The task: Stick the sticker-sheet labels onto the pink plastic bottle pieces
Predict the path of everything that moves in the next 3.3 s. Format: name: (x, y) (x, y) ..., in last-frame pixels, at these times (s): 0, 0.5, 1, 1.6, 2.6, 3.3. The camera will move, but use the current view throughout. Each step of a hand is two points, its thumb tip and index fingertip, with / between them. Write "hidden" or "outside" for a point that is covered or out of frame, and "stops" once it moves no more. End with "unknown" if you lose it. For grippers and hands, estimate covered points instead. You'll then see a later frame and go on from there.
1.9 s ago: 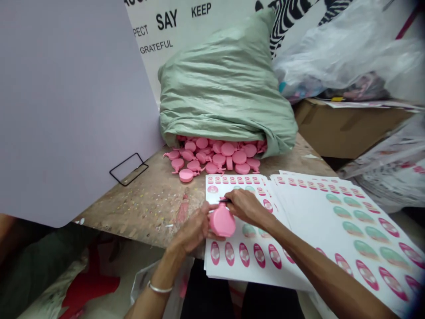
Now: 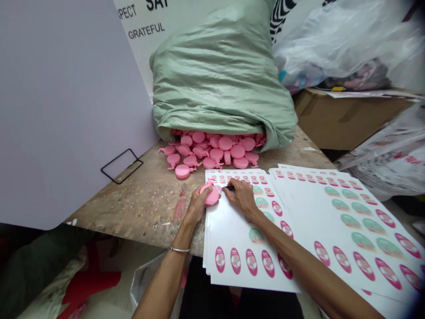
black tweezers: (228, 188) (225, 183) (235, 179) (229, 190) stops
round pink sticker: (218, 190) (216, 187) (222, 177) (211, 197) stops
left hand: (213, 187)/(213, 184) (212, 188)/(213, 186) (210, 187)/(210, 185) (195, 183)/(212, 183) stops
right hand: (225, 188)/(228, 189) (219, 183)/(225, 186) (228, 172)/(232, 181) (221, 191)/(218, 188) stops

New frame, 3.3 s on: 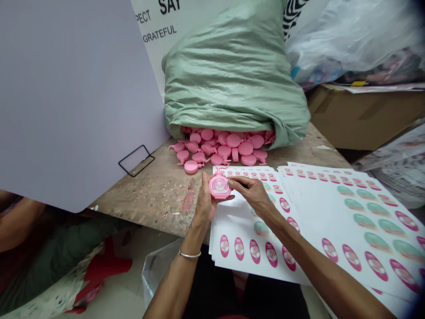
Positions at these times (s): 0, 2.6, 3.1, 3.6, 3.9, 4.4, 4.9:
black tweezers: (237, 183) (200, 112) (207, 163) (199, 165) (224, 215) (275, 182) (269, 258)
pink plastic bottle piece: (191, 167) (191, 167) (191, 167) (189, 167) (206, 232) (209, 205) (198, 225)
right hand: (229, 182)/(226, 179) (198, 118)/(199, 126) (205, 166)/(206, 170) (199, 170)/(200, 170) (222, 226)/(221, 225) (272, 180)/(271, 188) (279, 277)/(263, 247)

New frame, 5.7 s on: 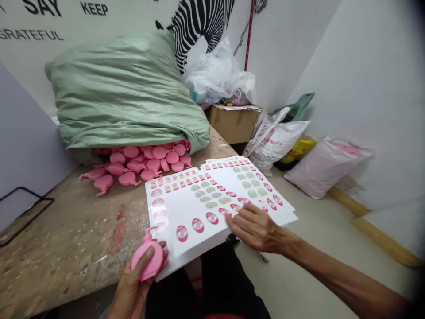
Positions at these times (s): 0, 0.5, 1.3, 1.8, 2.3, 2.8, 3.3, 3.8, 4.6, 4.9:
black tweezers: hidden hidden (199, 182) (187, 213) (188, 217) (189, 217) (186, 214) (179, 225) (179, 225) (178, 212)
pink plastic bottle piece: (147, 260) (165, 256) (136, 260) (163, 233) (163, 235) (164, 234) (161, 234) (161, 236) (162, 235) (157, 236)
white sticker sheet: (203, 202) (244, 190) (240, 186) stops
round pink sticker: hidden (178, 223) (178, 223) (178, 223) (178, 223) (178, 223) (171, 223) (162, 235) (161, 235) (156, 235)
left hand: (155, 250)/(155, 243) (174, 242)/(171, 238) (146, 245)/(145, 239) (166, 223)/(167, 223) (166, 224)/(169, 223) (166, 224)/(168, 222) (148, 226)/(163, 221) (141, 229)/(164, 222) (146, 228)/(165, 223) (152, 228)/(158, 226)
right hand: (235, 225)/(227, 227) (275, 210)/(261, 206) (201, 176)/(203, 180) (186, 211)/(187, 214) (187, 215)/(189, 220) (183, 218)/(189, 219) (179, 217)/(178, 215) (171, 227)/(169, 227) (171, 227)/(170, 226) (163, 227)/(171, 205)

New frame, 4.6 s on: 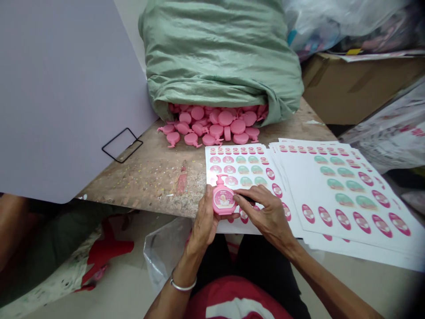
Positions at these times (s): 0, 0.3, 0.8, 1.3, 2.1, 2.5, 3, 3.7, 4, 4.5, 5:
black tweezers: (244, 198) (244, 184) (230, 134) (240, 182) (229, 190) (227, 190) (231, 173) (232, 194) stops
pink plastic bottle piece: (224, 199) (218, 198) (173, 180) stops
pink plastic bottle piece: (227, 133) (227, 133) (226, 130) (224, 163) (208, 203) (209, 203) stops
round pink sticker: (224, 199) (219, 197) (174, 179) stops
round pink sticker: hidden hidden (217, 194) (217, 194) (217, 194) (217, 193) (219, 176) (213, 203) stops
left hand: (212, 187)/(227, 190) (218, 190)/(219, 189) (170, 173)/(171, 176) (211, 167)/(210, 164) (211, 192)/(209, 190) (210, 194)/(210, 191) unknown
right hand: (236, 197)/(233, 195) (227, 193)/(236, 175) (226, 136)/(231, 135) (231, 159)/(238, 173) (229, 189)/(230, 192) (224, 190)/(228, 192) (226, 173)/(231, 181) (220, 197)/(217, 194) stops

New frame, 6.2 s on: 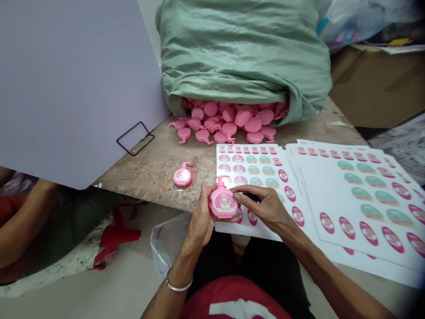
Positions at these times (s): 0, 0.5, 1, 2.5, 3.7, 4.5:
black tweezers: (248, 195) (248, 195) (247, 194) (248, 194) (256, 168) (241, 163)
pink plastic bottle piece: (223, 203) (223, 203) (223, 202) (224, 202) (202, 191) (189, 171)
round pink sticker: (224, 202) (224, 202) (224, 201) (225, 201) (202, 190) (189, 170)
left hand: (206, 186)/(222, 184) (203, 185)/(222, 184) (203, 184)/(223, 183) (211, 185)/(223, 185) (200, 180)/(201, 181) (229, 178)/(231, 174)
right hand: (234, 195)/(230, 193) (234, 195)/(230, 193) (233, 194)/(229, 192) (233, 194)/(229, 192) (239, 170)/(246, 159) (238, 165)/(240, 174)

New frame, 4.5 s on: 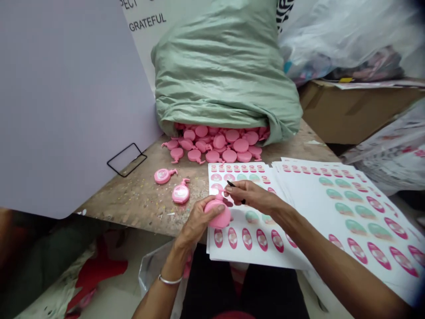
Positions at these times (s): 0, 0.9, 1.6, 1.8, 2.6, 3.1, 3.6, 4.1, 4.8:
black tweezers: (232, 185) (248, 198) stops
pink plastic bottle piece: (218, 214) (222, 205) (226, 204) stops
round pink sticker: (234, 200) (234, 200) (228, 204) stops
left hand: (221, 202)/(223, 196) (228, 197)/(225, 195) (213, 189)/(225, 189) (211, 190)/(225, 189) (209, 189)/(225, 188) (212, 189)/(224, 188) (211, 189)/(224, 187) (210, 188)/(224, 187) (220, 192)/(227, 189)
right hand: (229, 187)/(232, 196) (244, 197)/(247, 200) (237, 200)/(233, 198) stops

